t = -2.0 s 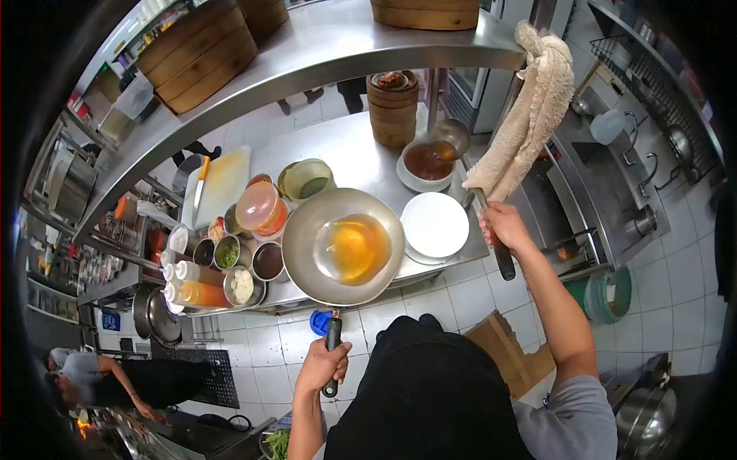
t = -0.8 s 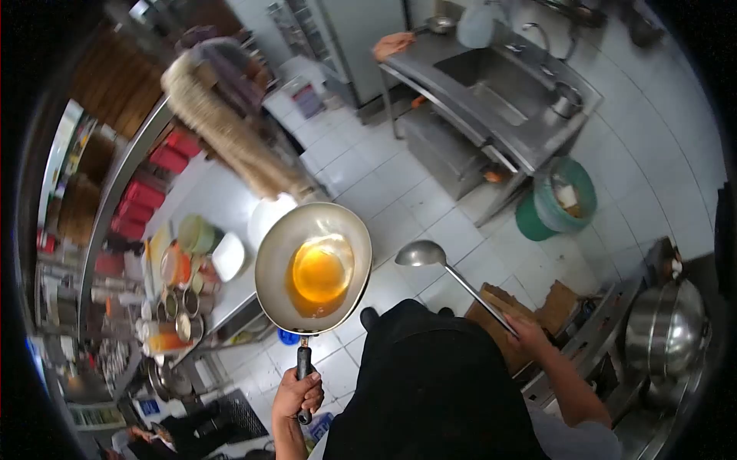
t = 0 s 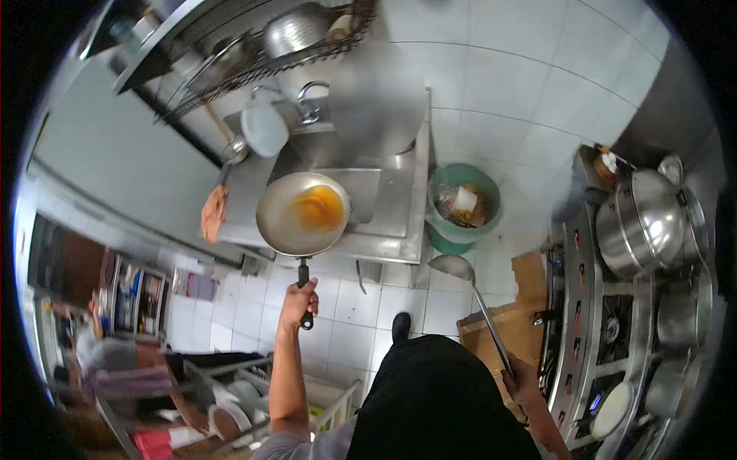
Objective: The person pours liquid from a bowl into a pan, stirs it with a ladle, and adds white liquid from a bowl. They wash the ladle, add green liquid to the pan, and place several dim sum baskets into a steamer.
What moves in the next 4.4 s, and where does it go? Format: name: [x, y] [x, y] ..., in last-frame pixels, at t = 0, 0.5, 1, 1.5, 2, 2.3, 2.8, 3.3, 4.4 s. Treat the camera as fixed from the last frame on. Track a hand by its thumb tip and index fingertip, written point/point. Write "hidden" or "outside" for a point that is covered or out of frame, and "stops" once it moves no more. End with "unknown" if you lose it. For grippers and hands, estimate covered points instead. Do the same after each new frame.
long steel ladle with dark grip: [480, 301] [505, 332] [498, 438] outside [605, 448] [600, 435] [611, 436] [613, 447] [597, 453]
steel frying pan with black handle: [303, 215] [311, 176] [517, 282] [617, 324] [628, 322] stops
left hand: [315, 279]/[309, 295] [278, 210]/[275, 207] [425, 320]/[415, 313] [581, 345]/[577, 344] [608, 336]/[595, 339] [593, 352]/[591, 348] [585, 421]/[572, 426] [583, 420]/[573, 417] outside
right hand: [505, 372]/[507, 353] [487, 404]/[503, 388] outside outside outside [576, 451]/[574, 452] [589, 455]/[587, 453] outside outside

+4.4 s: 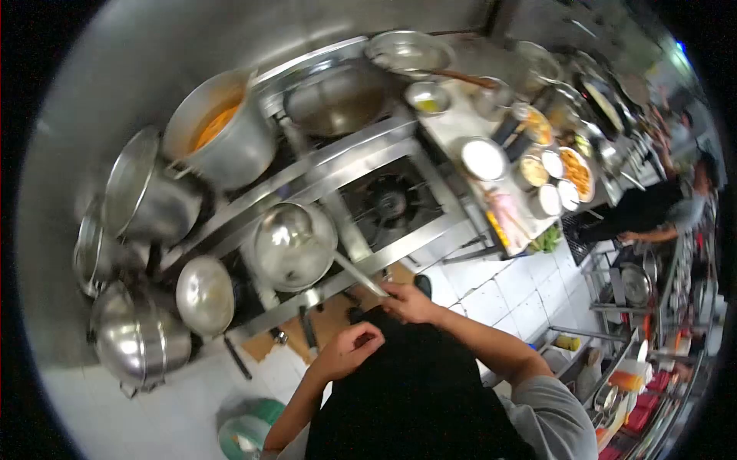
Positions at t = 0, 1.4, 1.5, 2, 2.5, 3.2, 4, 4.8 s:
long steel ladle with dark grip: [340, 260] [534, 177] [536, 176] [512, 172] [381, 201] [296, 265] [293, 275] [289, 276]
steel bowl of white liquid: [483, 160] [488, 158] [488, 157] [457, 165] [325, 226] [256, 280] [257, 273] [254, 270]
left hand: [381, 341]/[380, 339] [474, 164]/[472, 166] [474, 162]/[475, 163] [435, 175]/[437, 175] [308, 250]/[314, 244] [253, 297]/[257, 291] [253, 290]/[258, 285] [250, 287]/[255, 283]
right hand: [384, 300]/[377, 282] [553, 221]/[546, 217] [559, 220]/[551, 216] [565, 236]/[558, 216] [482, 253]/[466, 225] [367, 311]/[356, 292] [350, 320]/[342, 306] [345, 321]/[335, 306]

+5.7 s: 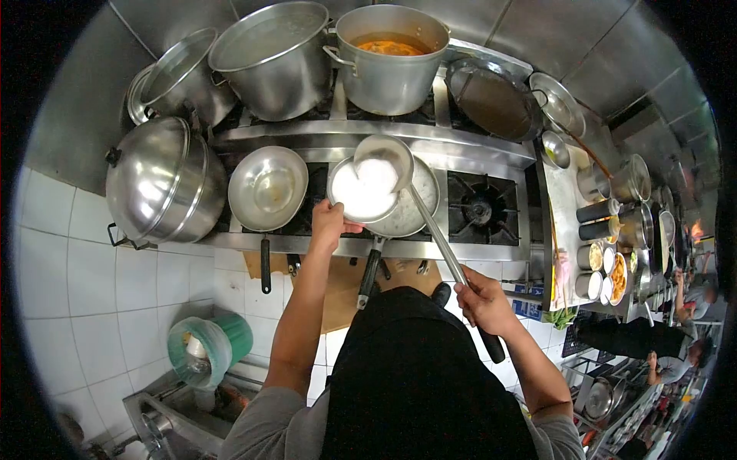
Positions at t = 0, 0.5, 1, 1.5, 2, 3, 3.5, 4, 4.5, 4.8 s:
long steel ladle with dark grip: [425, 215] [454, 192] [426, 238] [442, 225] [447, 208] [453, 216] [424, 238] [442, 221] [449, 214] [425, 240]
steel bowl of white liquid: [363, 189] [361, 187] [352, 181] [351, 174] [356, 169] [361, 165] [360, 161] [350, 168] [362, 172] [365, 168]
left hand: [341, 204]/[347, 203] [337, 203]/[344, 201] [327, 196]/[333, 196] [326, 189]/[331, 189] [330, 183]/[335, 184] [335, 177]/[340, 178] [333, 175]/[338, 177] [322, 183]/[329, 183] [333, 183]/[341, 183] [336, 179]/[342, 178]
right hand: [458, 296]/[454, 279] [482, 271]/[488, 245] [445, 273]/[439, 276] [463, 271]/[455, 264] [460, 255]/[464, 240] [473, 263]/[467, 255] [443, 272]/[442, 275] [464, 267]/[457, 267] [465, 261]/[469, 244] [447, 272]/[445, 279]

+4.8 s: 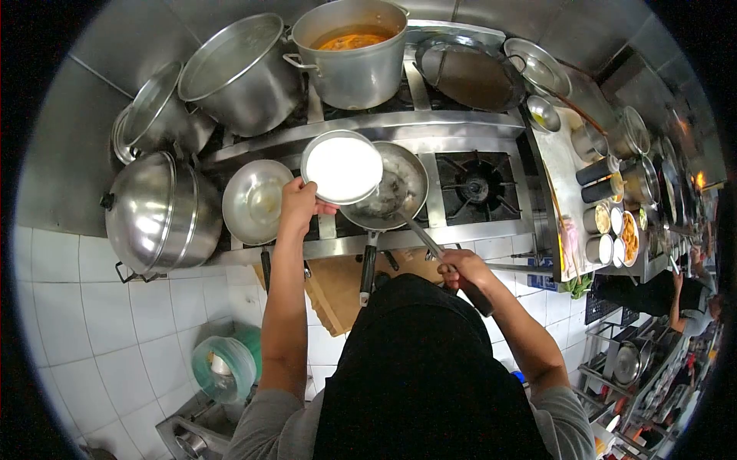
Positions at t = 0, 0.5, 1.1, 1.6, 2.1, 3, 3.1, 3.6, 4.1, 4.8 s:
long steel ladle with dark grip: [417, 229] [432, 198] [413, 226] [429, 202] [437, 186] [435, 182] [435, 176] [415, 233] [433, 194] [429, 211]
steel bowl of white liquid: [342, 167] [328, 169] [319, 171] [325, 170] [334, 162] [319, 165] [319, 166] [317, 173] [317, 173] [460, 145]
left hand: [315, 183]/[322, 181] [303, 189]/[309, 186] [295, 192]/[301, 189] [300, 189]/[308, 186] [308, 180]/[315, 178] [296, 185]/[302, 183] [295, 186]/[301, 184] [293, 193]/[301, 191] [288, 194]/[295, 191] [408, 159]/[409, 157]
right hand: [443, 258]/[443, 265] [459, 244]/[453, 239] [435, 255]/[434, 259] [456, 252]/[451, 241] [459, 236]/[460, 218] [470, 240]/[465, 222] [469, 238]/[468, 214] [445, 259]/[443, 264] [459, 248]/[458, 230] [455, 258]/[454, 237]

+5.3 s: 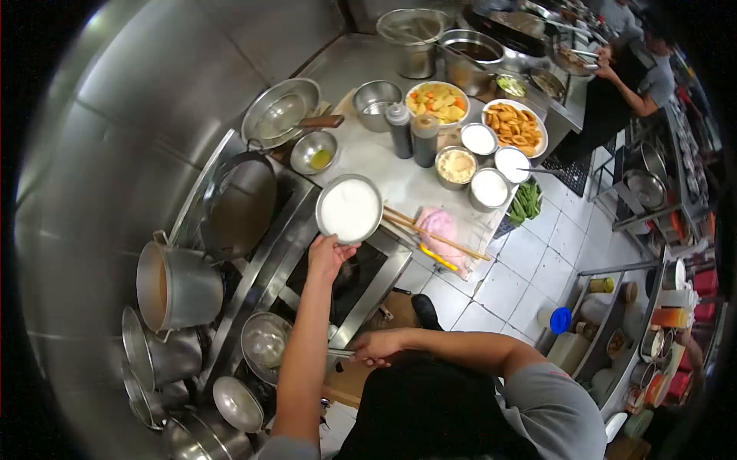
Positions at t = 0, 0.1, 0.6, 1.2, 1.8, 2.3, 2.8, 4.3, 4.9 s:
long steel ladle with dark grip: [322, 351] [329, 348] [424, 358] [528, 423] [562, 434] [561, 420] [575, 412] [556, 431] [479, 452]
steel bowl of white liquid: [349, 208] [363, 195] [383, 177] [380, 183] stops
steel cup of yellow-green liquid: hidden hidden hidden [664, 360] [664, 360] [664, 360] [661, 360] [679, 401] outside
left hand: [335, 234]/[340, 230] [352, 218]/[355, 215] [367, 195]/[368, 191] [476, 277]/[474, 278] [657, 364]/[652, 363] [670, 349]/[669, 346] [663, 353]/[665, 351] [686, 388]/[687, 388] outside
right hand: [353, 360]/[356, 365] [365, 359]/[374, 364] [457, 395]/[457, 401] [507, 455]/[499, 450] [537, 459]/[535, 451] [545, 433]/[542, 423] [565, 424]/[564, 413] [542, 432]/[543, 423] [469, 433]/[476, 425]

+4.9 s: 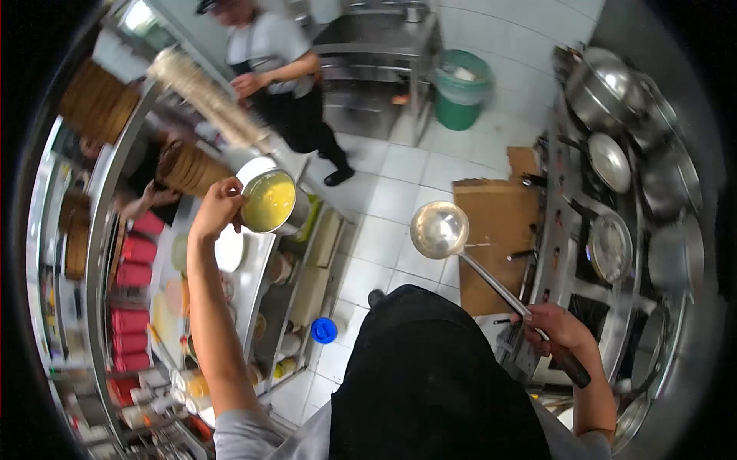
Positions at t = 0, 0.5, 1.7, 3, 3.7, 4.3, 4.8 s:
long steel ladle with dark grip: [484, 274] [579, 255] [647, 264] [644, 262] [661, 254] [662, 251] [655, 260]
steel cup of yellow-green liquid: [273, 202] [480, 123] [624, 204] [617, 208] [623, 224] [622, 224] [624, 212]
left hand: [246, 196]/[243, 197] [468, 101]/[464, 100] [628, 185]/[628, 185] [620, 191]/[618, 190] [625, 206]/[623, 205] [625, 205]/[623, 206] [626, 194]/[625, 194]
right hand: [528, 318]/[516, 322] [591, 313]/[577, 311] [641, 287]/[635, 286] [640, 284]/[632, 278] [658, 278]/[649, 277] [659, 274]/[651, 274] [655, 291]/[644, 285]

